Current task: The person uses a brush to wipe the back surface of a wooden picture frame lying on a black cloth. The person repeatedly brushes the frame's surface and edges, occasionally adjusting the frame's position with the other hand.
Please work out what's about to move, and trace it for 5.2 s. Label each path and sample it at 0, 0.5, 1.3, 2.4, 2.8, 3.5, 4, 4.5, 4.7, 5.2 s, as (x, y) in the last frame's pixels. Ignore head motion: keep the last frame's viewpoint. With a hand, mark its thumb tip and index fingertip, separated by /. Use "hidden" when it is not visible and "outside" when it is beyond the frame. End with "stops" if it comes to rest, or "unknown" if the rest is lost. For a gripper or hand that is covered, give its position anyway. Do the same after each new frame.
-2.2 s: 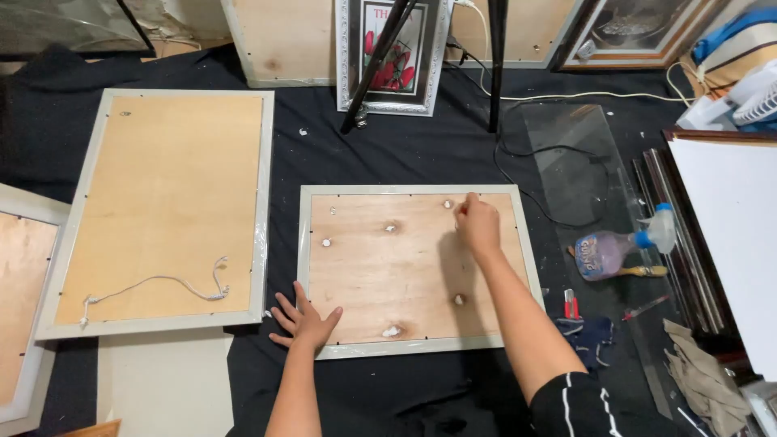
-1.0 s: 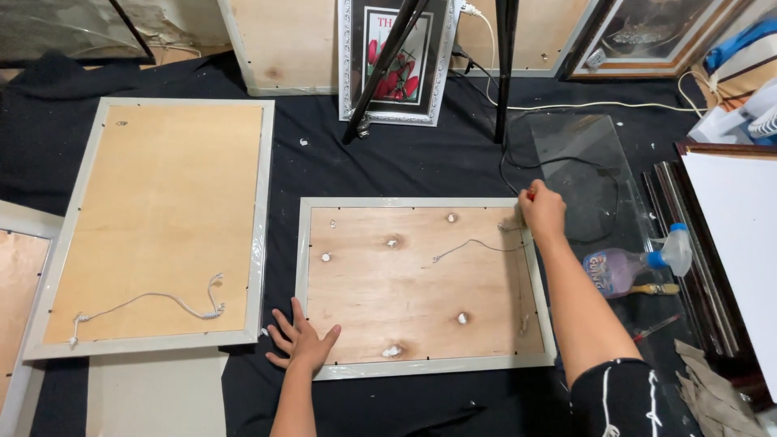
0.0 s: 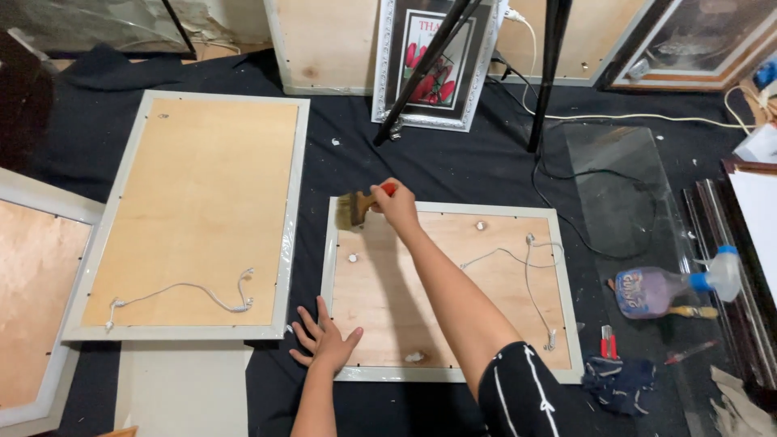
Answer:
paintbrush with red-tipped handle: (363, 203) (589, 206) (348, 212) (356, 204) (340, 279) (360, 198) (431, 214) (550, 220) (461, 209) (409, 210)
left hand: (360, 329)/(317, 300) (359, 327)/(315, 299) (345, 309)/(317, 300) (310, 328)/(245, 355) (309, 327)/(245, 355) (324, 323)/(247, 356) stops
right hand: (373, 186)/(379, 194) (585, 200)/(590, 204) (343, 220)/(350, 213) (363, 194)/(358, 198) (349, 277)/(349, 286) (370, 187)/(375, 195) (440, 207)/(451, 213) (553, 215)/(562, 220) (462, 206)/(473, 207) (418, 202)/(428, 205)

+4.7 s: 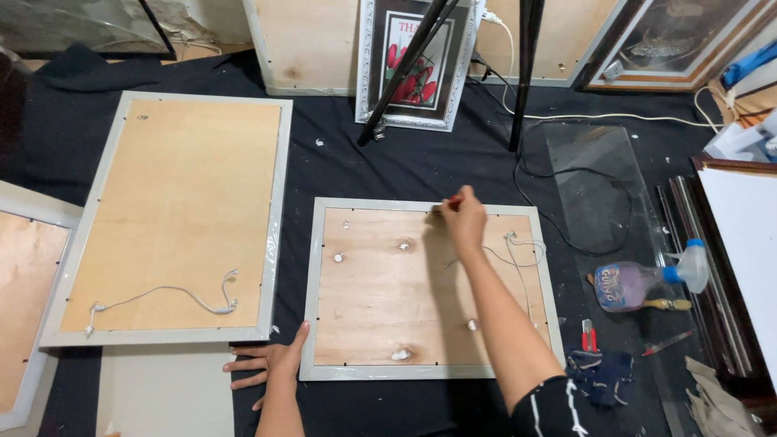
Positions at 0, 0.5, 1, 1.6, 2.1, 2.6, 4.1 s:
paintbrush with red-tipped handle: (446, 205) (394, 206) (546, 216) (567, 330) (553, 272) (550, 235) (368, 366)
left hand: (312, 321)/(232, 356) (311, 324)/(231, 359) (311, 319)/(230, 356) (312, 321)/(229, 359) (312, 322)/(229, 361) (312, 321)/(230, 359) (275, 327)/(225, 360)
right hand: (446, 202)/(457, 203) (403, 198)/(412, 201) (556, 213)/(555, 211) (574, 333)/(583, 337) (564, 259)/(562, 258) (558, 238)/(561, 238) (374, 364)/(373, 352)

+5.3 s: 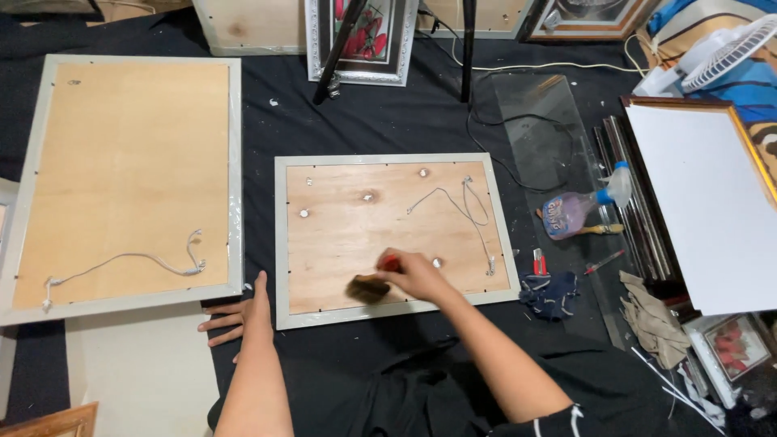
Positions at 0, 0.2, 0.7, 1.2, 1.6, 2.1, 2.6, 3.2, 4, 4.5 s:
paintbrush with red-tipped handle: (374, 282) (491, 252) (373, 242) (322, 262) (320, 218) (345, 282) (328, 254) (264, 217) (297, 175) (348, 158)
left hand: (245, 278)/(201, 313) (235, 292)/(200, 309) (268, 272)/(203, 313) (240, 284)/(204, 315) (240, 286)/(199, 315) (228, 302)/(195, 312) (265, 279)/(205, 314) (255, 287)/(201, 315) (283, 277)/(204, 317) (282, 275)/(201, 318)
right hand: (375, 276)/(377, 266) (498, 243)/(503, 236) (370, 244)/(375, 243) (328, 245)/(337, 246) (323, 223)/(321, 224) (296, 287)/(284, 278) (287, 284)/(290, 283) (246, 226)/(250, 216) (307, 161)/(306, 161) (365, 149)/(362, 147)

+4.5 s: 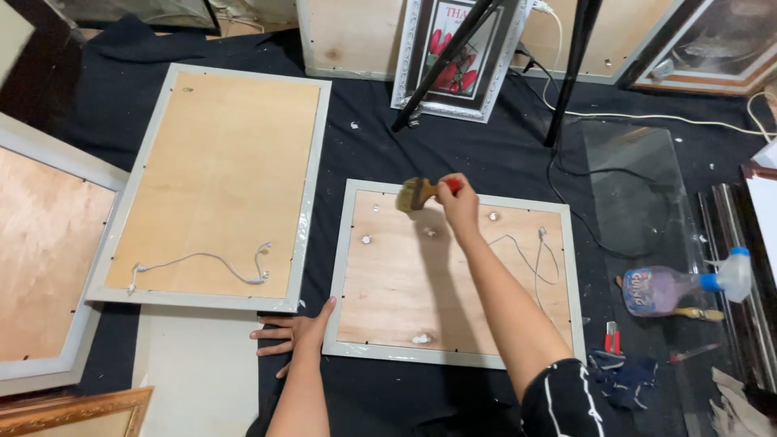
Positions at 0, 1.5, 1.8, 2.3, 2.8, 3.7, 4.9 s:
paintbrush with red-tipped handle: (424, 192) (530, 249) (586, 270) (353, 285) (527, 311) (345, 342) (588, 269)
left hand: (338, 296)/(258, 324) (334, 297)/(259, 318) (334, 297)/(259, 318) (307, 293)/(257, 320) (310, 294)/(258, 319) (289, 317)/(300, 316) (475, 367)/(456, 321)
right hand: (443, 185)/(441, 183) (553, 243)/(552, 238) (582, 268)/(585, 266) (351, 288)/(353, 283) (547, 303)/(547, 300) (355, 335)/(356, 330) (602, 254)/(598, 255)

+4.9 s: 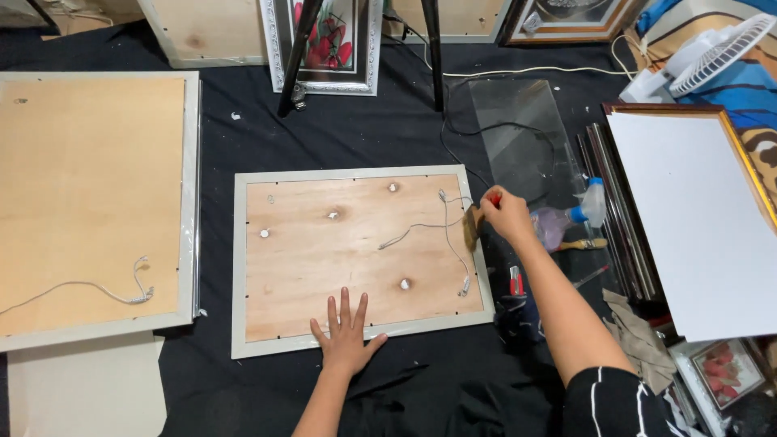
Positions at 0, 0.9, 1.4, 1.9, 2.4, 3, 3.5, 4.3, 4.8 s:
paintbrush with red-tipped handle: (477, 220) (493, 277) (481, 220) (453, 165) (306, 172) (328, 169) (460, 169) (256, 197) (259, 325)
left hand: (387, 334)/(364, 294) (383, 335)/(363, 293) (383, 335)/(365, 294) (382, 334)/(365, 293) (378, 337)/(364, 294) (378, 337)/(363, 293) (382, 336)/(366, 293) (214, 322)/(224, 322) (213, 317)/(234, 317)
right hand: (486, 203)/(485, 205) (505, 277)/(503, 278) (489, 201)/(486, 205) (459, 161)/(459, 159) (303, 169)/(311, 163) (342, 164)/(342, 157) (470, 168)/(470, 159) (271, 188)/(269, 193) (271, 315)/(269, 314)

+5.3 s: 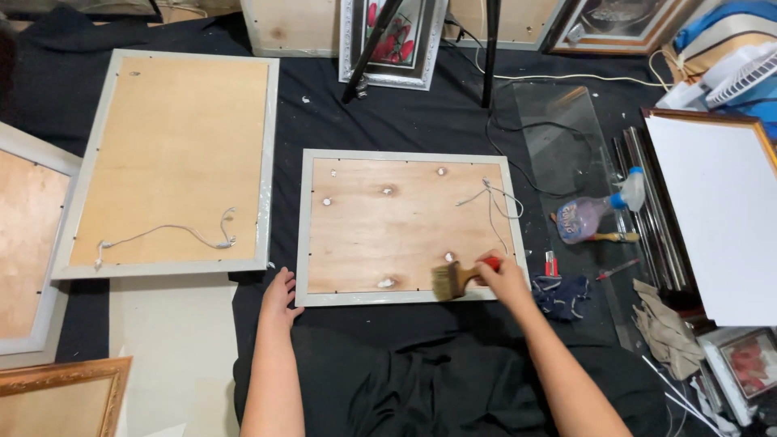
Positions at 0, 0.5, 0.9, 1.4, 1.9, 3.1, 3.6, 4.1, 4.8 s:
paintbrush with red-tipped handle: (460, 278) (473, 249) (306, 242) (495, 217) (409, 199) (468, 156) (321, 149) (503, 160) (514, 223)
left hand: (286, 268)/(292, 274) (288, 266)/(291, 273) (286, 250)/(289, 267) (314, 257)/(295, 261) (320, 250)/(297, 251) (321, 253)/(292, 247) (317, 252)/(294, 246) (317, 253)/(291, 247) (323, 263)/(291, 249)
right hand: (472, 265)/(470, 261) (468, 245)/(473, 244) (314, 234)/(315, 234) (508, 209)/(507, 207) (407, 201)/(411, 197) (467, 149)/(471, 150) (332, 135)/(331, 140) (524, 146)/(523, 148) (528, 240)/(525, 229)

